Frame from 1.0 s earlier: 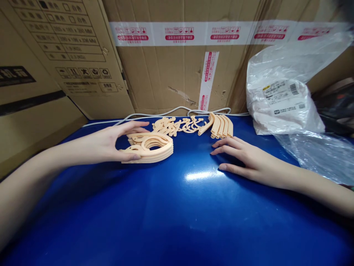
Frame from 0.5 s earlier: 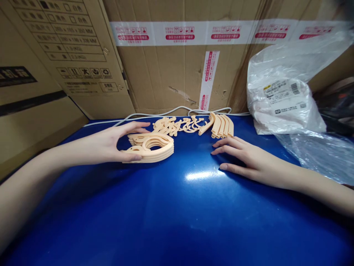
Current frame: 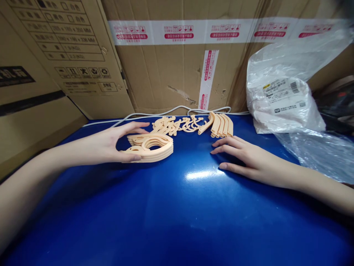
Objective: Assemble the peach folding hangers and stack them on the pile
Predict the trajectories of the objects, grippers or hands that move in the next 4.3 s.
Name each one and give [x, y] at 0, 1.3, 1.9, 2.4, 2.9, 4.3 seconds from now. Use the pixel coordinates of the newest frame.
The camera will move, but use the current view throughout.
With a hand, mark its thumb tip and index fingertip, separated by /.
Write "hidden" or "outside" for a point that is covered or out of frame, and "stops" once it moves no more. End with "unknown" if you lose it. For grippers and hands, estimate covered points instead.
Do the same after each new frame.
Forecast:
left hand: [140, 156]/[148, 128] [143, 158]/[149, 130] [191, 194]/[205, 165] [191, 200]/[202, 175] [188, 201]/[197, 175] [204, 176]/[207, 160]
right hand: [221, 168]/[212, 156] [222, 168]/[212, 156] [222, 167]/[210, 156] [223, 166]/[211, 154] [225, 118]/[231, 114] [228, 125]/[230, 123]

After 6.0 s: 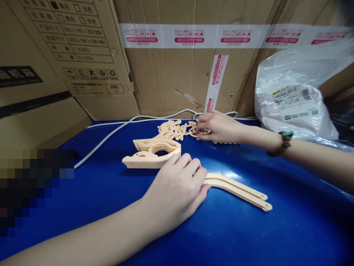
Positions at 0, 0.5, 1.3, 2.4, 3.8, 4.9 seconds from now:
peach hanger arm: [235, 191] [230, 185] [233, 185] [283, 187] [206, 179] [213, 174]
peach hanger hook: [200, 133] [205, 125] [207, 159] [226, 132] [228, 143] [224, 147]
left hand: [208, 182]/[202, 179] [207, 178]/[200, 171] [207, 167]/[202, 183] [216, 165]/[211, 169] [221, 183]/[207, 180] [215, 180]/[212, 174]
right hand: [196, 138]/[198, 135] [208, 140]/[210, 140] [217, 158]/[215, 153] [220, 145]/[224, 153] [224, 156]/[221, 143] [223, 160]/[207, 134]

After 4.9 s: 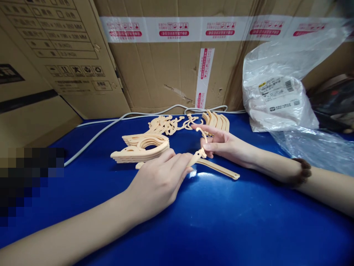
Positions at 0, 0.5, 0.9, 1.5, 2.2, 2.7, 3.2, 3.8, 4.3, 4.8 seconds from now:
peach hanger arm: [191, 162] [191, 163] [191, 162] [190, 165] [189, 167] [190, 168] [191, 169] [181, 173] [174, 180] [172, 181]
peach hanger arm: [218, 168] [218, 168] [218, 168] [218, 168] [218, 168] [218, 168] [218, 168] [210, 157] [214, 158] [242, 192]
peach hanger hook: [205, 137] [204, 138] [204, 136] [205, 137] [204, 139] [204, 140] [205, 141] [191, 130] [193, 133] [193, 135]
left hand: [192, 167]/[192, 163] [192, 169]/[191, 159] [188, 170]/[190, 160] [191, 169]/[192, 154] [188, 172]/[193, 162] [188, 173]/[193, 163] [191, 174]/[194, 165] [197, 154]/[194, 159] [200, 153]/[199, 159] [199, 154]/[202, 157]
right hand: [203, 149]/[190, 127] [200, 150]/[190, 130] [200, 151]/[190, 131] [204, 149]/[191, 133] [202, 148]/[190, 137] [202, 149]/[189, 139] [203, 151]/[188, 140] [214, 160]/[198, 145] [218, 160]/[216, 160] [217, 157]/[216, 158]

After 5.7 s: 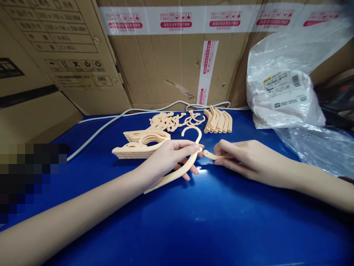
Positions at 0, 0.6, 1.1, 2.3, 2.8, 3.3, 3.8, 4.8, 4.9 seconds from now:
peach hanger arm: [173, 176] [173, 178] [174, 180] [174, 179] [176, 178] [190, 173] [151, 169] [218, 176] [217, 174]
peach hanger arm: [217, 157] [221, 156] [221, 158] [211, 160] [211, 160] [211, 162] [220, 155] [212, 136] [211, 137]
peach hanger hook: [196, 131] [200, 131] [202, 133] [200, 133] [200, 133] [202, 137] [211, 142] [208, 144] [209, 147]
left hand: [204, 147]/[206, 154] [205, 151]/[210, 151] [207, 154]/[212, 158] [204, 154]/[209, 157] [203, 152]/[210, 158] [206, 157]/[202, 174] [206, 170]/[202, 171] [215, 181]/[208, 174] [212, 176]/[208, 172]
right hand: [216, 162]/[221, 163] [217, 162]/[222, 162] [216, 165]/[215, 162] [213, 165]/[205, 170] [213, 165]/[209, 172] [213, 167]/[212, 173] [214, 168]/[218, 148] [224, 152]/[215, 153] [225, 151]/[214, 153]

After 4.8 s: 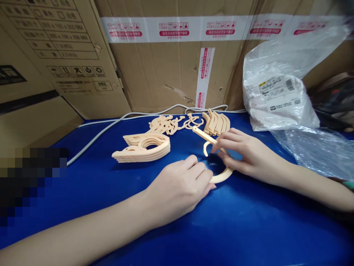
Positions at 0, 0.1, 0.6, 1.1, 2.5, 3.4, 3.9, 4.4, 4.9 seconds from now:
peach hanger arm: [217, 179] [216, 176] [212, 168] [209, 166] [213, 164] [216, 165] [211, 169] stops
peach hanger arm: [210, 139] [209, 140] [206, 143] [207, 142] [221, 135] [223, 132] [220, 136] [217, 139] [217, 140]
peach hanger hook: [206, 147] [208, 150] [208, 151] [208, 149] [216, 143] [217, 141] [214, 146] [212, 149] [212, 148]
small peach hanger clip: hidden hidden hidden [157, 121] [193, 159] [191, 165] [192, 171] [195, 169] [195, 169]
left hand: [214, 183]/[207, 177] [211, 178]/[207, 174] [202, 157]/[201, 154] [163, 120]/[153, 118] [197, 159]/[191, 170] [195, 168]/[189, 177] [195, 174]/[187, 176] [194, 173]/[186, 177] [191, 173]/[183, 177]
right hand: [222, 155]/[214, 156] [223, 154]/[213, 156] [222, 148]/[214, 151] [210, 171]/[207, 164] [220, 168]/[223, 173] [216, 169]/[210, 164] [213, 174]/[205, 168] [212, 174]/[207, 172] [213, 176]/[207, 175]

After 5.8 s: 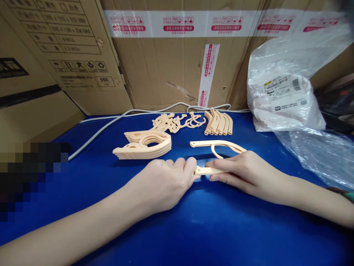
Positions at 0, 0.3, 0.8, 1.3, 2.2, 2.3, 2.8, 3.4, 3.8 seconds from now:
peach hanger arm: [211, 171] [212, 171] [211, 172] [211, 173] [211, 171] [211, 171] [212, 165] [218, 177] [218, 187]
peach hanger arm: [217, 143] [217, 144] [218, 141] [218, 140] [201, 141] [201, 141] [205, 140] [206, 148] [211, 139]
peach hanger hook: [213, 150] [213, 151] [213, 149] [213, 148] [202, 151] [202, 151] [205, 149] [208, 157] [207, 145]
small peach hanger clip: [196, 171] hidden hidden hidden [194, 181] [194, 182] [190, 174] hidden hidden
left hand: [187, 172]/[183, 177] [190, 173]/[184, 178] [196, 175]/[186, 179] [194, 175]/[186, 180] [195, 185]/[187, 189] [195, 184]/[188, 188] [189, 176]/[183, 182] [192, 187]/[186, 192] [191, 197]/[192, 199]
right hand: [212, 178]/[206, 177] [212, 179]/[208, 180] [213, 177]/[206, 176] [213, 177]/[205, 174] [216, 172]/[211, 167] [216, 171]/[211, 166] [221, 156]/[217, 155] [220, 155]/[213, 154] [220, 153]/[210, 148]

